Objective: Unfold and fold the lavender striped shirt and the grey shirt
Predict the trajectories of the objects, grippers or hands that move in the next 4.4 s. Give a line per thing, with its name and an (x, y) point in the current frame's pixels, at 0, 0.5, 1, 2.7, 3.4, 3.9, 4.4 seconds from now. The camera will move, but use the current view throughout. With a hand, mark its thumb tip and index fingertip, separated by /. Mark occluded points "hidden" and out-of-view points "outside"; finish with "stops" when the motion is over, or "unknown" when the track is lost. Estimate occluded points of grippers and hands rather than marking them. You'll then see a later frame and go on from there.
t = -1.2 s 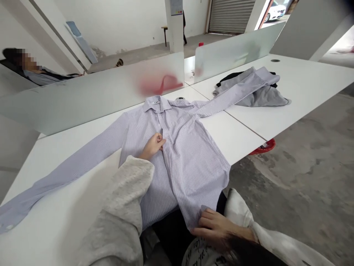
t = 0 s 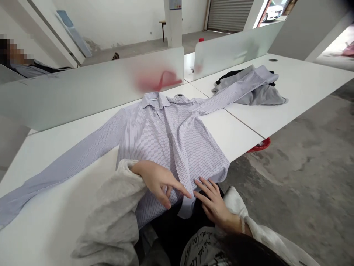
lavender striped shirt: (171, 151) (172, 152) (172, 158) (171, 159) (172, 156) (172, 157) (152, 145)
left hand: (168, 208)/(193, 199) (174, 147)/(168, 152) (179, 145)/(178, 152) (179, 150)/(180, 142) (165, 152)/(175, 142) (171, 151)/(174, 145) (170, 149)/(167, 137)
right hand: (205, 200)/(191, 192) (205, 201)/(194, 199) (191, 212)/(190, 213) unknown

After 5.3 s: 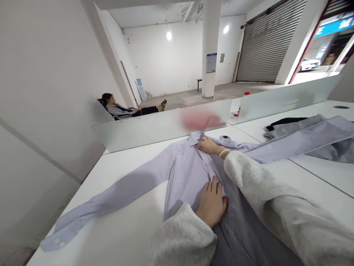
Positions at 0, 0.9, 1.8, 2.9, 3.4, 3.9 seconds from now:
lavender striped shirt: (196, 185) (201, 187) (216, 189) (216, 198) (215, 200) (218, 204)
left hand: (228, 198)/(221, 183) (257, 233)/(247, 201) (259, 239)/(261, 216) unknown
right hand: (198, 147)/(198, 149) (200, 145)/(198, 144) (317, 137)/(314, 133) (253, 158)/(246, 147) (255, 161)/(247, 152) (254, 161)/(247, 151)

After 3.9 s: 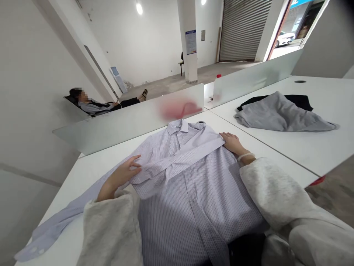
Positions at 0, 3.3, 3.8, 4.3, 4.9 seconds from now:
lavender striped shirt: (191, 185) (187, 184) (190, 183) (189, 179) (192, 175)
left hand: (143, 167)/(141, 155) (52, 183)/(29, 180) (157, 161)/(158, 153) (163, 167)/(161, 157) (160, 165)/(159, 157)
right hand: (224, 142)/(219, 134) (203, 141)/(202, 135) (204, 140)/(202, 135) (207, 138)/(205, 140) (224, 163)/(231, 161)

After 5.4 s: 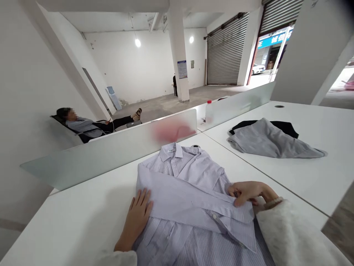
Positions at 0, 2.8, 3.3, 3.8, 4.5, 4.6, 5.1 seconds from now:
lavender striped shirt: (185, 207) hidden hidden (186, 204) (182, 193) (182, 192) (185, 199)

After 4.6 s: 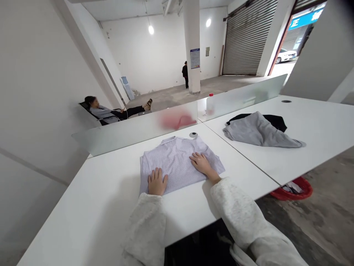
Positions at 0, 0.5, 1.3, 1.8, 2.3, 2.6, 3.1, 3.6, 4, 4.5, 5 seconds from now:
lavender striped shirt: (177, 164) (178, 168) (188, 185) (184, 186) (185, 184) (185, 183) (208, 195) (188, 191) (181, 193) (177, 203) (171, 197)
right hand: (192, 161)/(189, 158) (195, 169)/(192, 162) (234, 196)/(228, 196) (242, 212)/(235, 204) (246, 209)/(235, 200) (235, 211)/(226, 198) unknown

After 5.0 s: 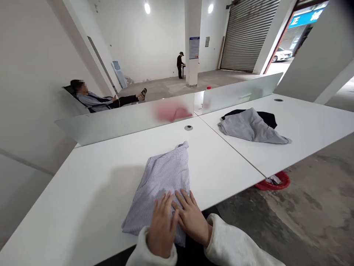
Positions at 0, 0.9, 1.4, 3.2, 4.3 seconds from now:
lavender striped shirt: (163, 188) (160, 193) (160, 194) (177, 207) hidden
left hand: (175, 211)/(174, 196) (184, 233)/(184, 201) (184, 248)/(182, 218) (150, 198)/(145, 197) unknown
right hand: (174, 215)/(168, 202) (176, 152)/(175, 152) (180, 146)/(179, 148) (167, 150)/(164, 156) unknown

